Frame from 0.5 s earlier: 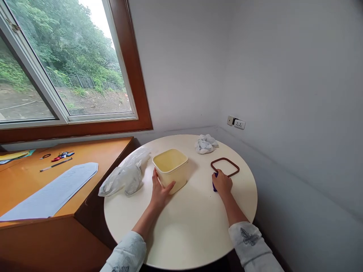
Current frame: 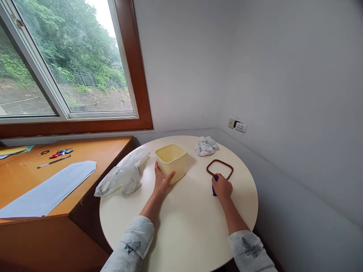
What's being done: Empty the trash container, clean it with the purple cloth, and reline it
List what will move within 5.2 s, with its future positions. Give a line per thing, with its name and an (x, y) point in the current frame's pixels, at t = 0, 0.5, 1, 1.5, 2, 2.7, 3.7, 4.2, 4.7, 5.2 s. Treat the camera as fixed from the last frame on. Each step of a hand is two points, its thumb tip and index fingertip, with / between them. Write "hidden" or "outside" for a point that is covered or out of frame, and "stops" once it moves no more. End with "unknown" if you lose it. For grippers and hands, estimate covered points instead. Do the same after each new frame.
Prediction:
cream plastic trash container: (172, 163) (168, 156) stops
purple cloth: (214, 185) (214, 186) (214, 186) (214, 187) (210, 189) (192, 207) (181, 171) (168, 178) (171, 192) (194, 175)
brown container rim ring: (220, 170) (220, 170) (220, 170) (206, 167) (198, 166) (170, 176) (173, 178) (170, 177) stops
left hand: (174, 172)/(158, 160) (168, 165)/(156, 157) (165, 167)/(158, 166) (166, 169)/(160, 171) (166, 172)/(164, 176) (179, 181)/(176, 171) (178, 177)/(179, 169) (165, 170)/(173, 171) (174, 176)/(175, 169) (175, 176)/(175, 169)
right hand: (215, 178)/(216, 175) (213, 178)/(213, 178) (211, 178)/(212, 178) (211, 178)/(212, 178) (206, 178)/(205, 178) (184, 196)/(182, 190) (183, 171)/(179, 167) (170, 180)/(165, 179) (177, 190)/(173, 197) (199, 167)/(196, 170)

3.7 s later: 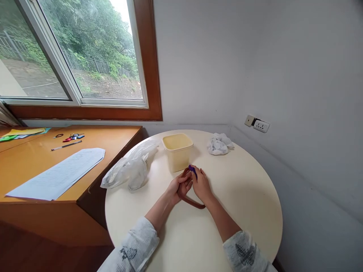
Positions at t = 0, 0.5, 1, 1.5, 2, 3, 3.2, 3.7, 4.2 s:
purple cloth: (193, 171) (179, 178) (182, 195) (208, 177) (194, 174) (196, 179) (196, 179) (200, 177) (199, 176)
brown container rim ring: (192, 189) (189, 186) (191, 187) (191, 187) (191, 191) (195, 198) (194, 196) (190, 185) (191, 187)
left hand: (189, 178)/(190, 168) (175, 168)/(185, 170) (185, 176)/(186, 167) (185, 176)/(186, 168) (186, 176)/(189, 168) (189, 174)/(191, 181) (188, 172)/(188, 182) (179, 168)/(182, 173) (185, 171)/(185, 174)
right hand: (194, 171)/(190, 165) (181, 180)/(175, 178) (188, 193)/(183, 201) (215, 169)/(211, 172) (195, 175)/(190, 169) (200, 178)/(196, 181) (199, 176)/(195, 179) (203, 174)/(199, 178) (203, 173)/(200, 178)

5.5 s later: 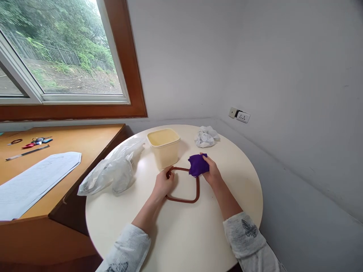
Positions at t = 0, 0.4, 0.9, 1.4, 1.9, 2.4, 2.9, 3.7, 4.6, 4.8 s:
purple cloth: (198, 165) (188, 172) (181, 173) (173, 173) (175, 172) (182, 174) (180, 174) (183, 177) (183, 170) (180, 170)
brown container rim ring: (183, 185) (188, 194) stops
left hand: (174, 173)/(175, 167) (178, 169)/(181, 171) (175, 167)/(175, 169) (170, 165)/(171, 165) (174, 168)/(176, 165) (176, 170)/(180, 167) (175, 168)/(178, 168) (174, 169)/(177, 171) (171, 184)/(172, 174) unknown
right hand: (203, 156)/(201, 154) (192, 161)/(191, 163) (188, 165)/(186, 164) (182, 177)/(181, 170) (181, 173)/(179, 174) (186, 165)/(186, 166) (182, 172)/(179, 168) (194, 159)/(192, 161) (195, 160)/(196, 152) (191, 165)/(190, 158)

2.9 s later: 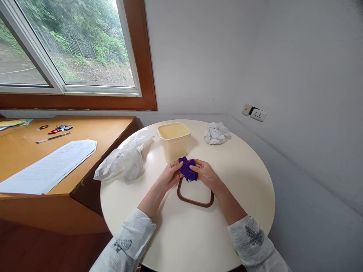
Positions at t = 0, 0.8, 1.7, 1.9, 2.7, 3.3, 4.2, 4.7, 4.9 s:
purple cloth: (189, 168) (192, 172) (192, 165) (189, 165) (186, 163) (188, 164) (192, 166) (192, 179) (190, 179)
left hand: (184, 162)/(187, 162) (183, 163)/(185, 165) (181, 177)/(182, 168) unknown
right hand: (191, 166)/(188, 163) (204, 155)/(201, 157) (205, 156)/(206, 147) (200, 160)/(199, 153) (201, 160)/(199, 157) (207, 158)/(204, 156) (207, 156)/(209, 146) (204, 159)/(202, 147) (202, 159)/(201, 148)

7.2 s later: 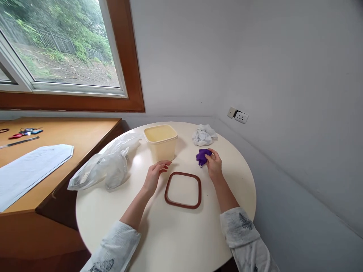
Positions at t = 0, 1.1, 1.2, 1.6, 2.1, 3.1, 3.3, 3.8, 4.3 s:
purple cloth: (203, 157) (213, 158) stops
brown container rim ring: (183, 190) (184, 190) (188, 187) (210, 153) (213, 157) (214, 161) stops
translucent white plastic bag liner: (105, 166) (105, 166) (105, 166) (105, 166) (105, 166) (104, 162) (111, 165) (126, 164) (132, 185)
left hand: (164, 164)/(171, 164) (166, 167)/(169, 168) (165, 167)/(169, 167) (163, 167)/(166, 167) (163, 167)/(167, 168) (134, 171)/(119, 161) (141, 173)/(133, 161) (124, 185)/(123, 177) (151, 216)/(157, 204)
right hand: (205, 155)/(208, 149) (193, 180)/(191, 177) (195, 174)/(194, 172) (221, 156)/(221, 156) (225, 157)/(227, 154) (192, 163)/(195, 167) (187, 165)/(191, 169) (145, 178)/(153, 162) (150, 185)/(149, 173)

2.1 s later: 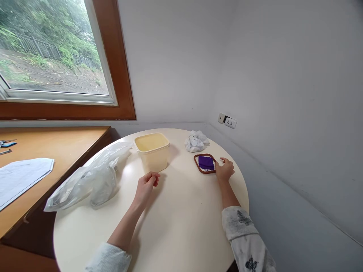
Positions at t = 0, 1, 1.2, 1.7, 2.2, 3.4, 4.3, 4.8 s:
cream plastic trash container: (153, 152) (153, 152) (153, 152) (153, 152) (153, 152) (143, 187) hidden hidden
translucent white plastic bag liner: (90, 181) (89, 177) (97, 180) (115, 178) (120, 202) (187, 149) (174, 143) (178, 148)
left hand: (156, 178)/(160, 178) (124, 184)/(108, 174) (132, 186)/(123, 173) (113, 201)/(112, 192) (143, 234)/(149, 220) (138, 181)/(137, 178) (143, 197)/(123, 139) (167, 175)/(162, 163)
right hand: (218, 163)/(220, 159) (185, 171)/(189, 175) (181, 174)/(184, 178) (136, 191)/(145, 173) (142, 199)/(140, 185) (225, 122)/(220, 116) (208, 98)/(205, 94) (199, 117)/(194, 114)

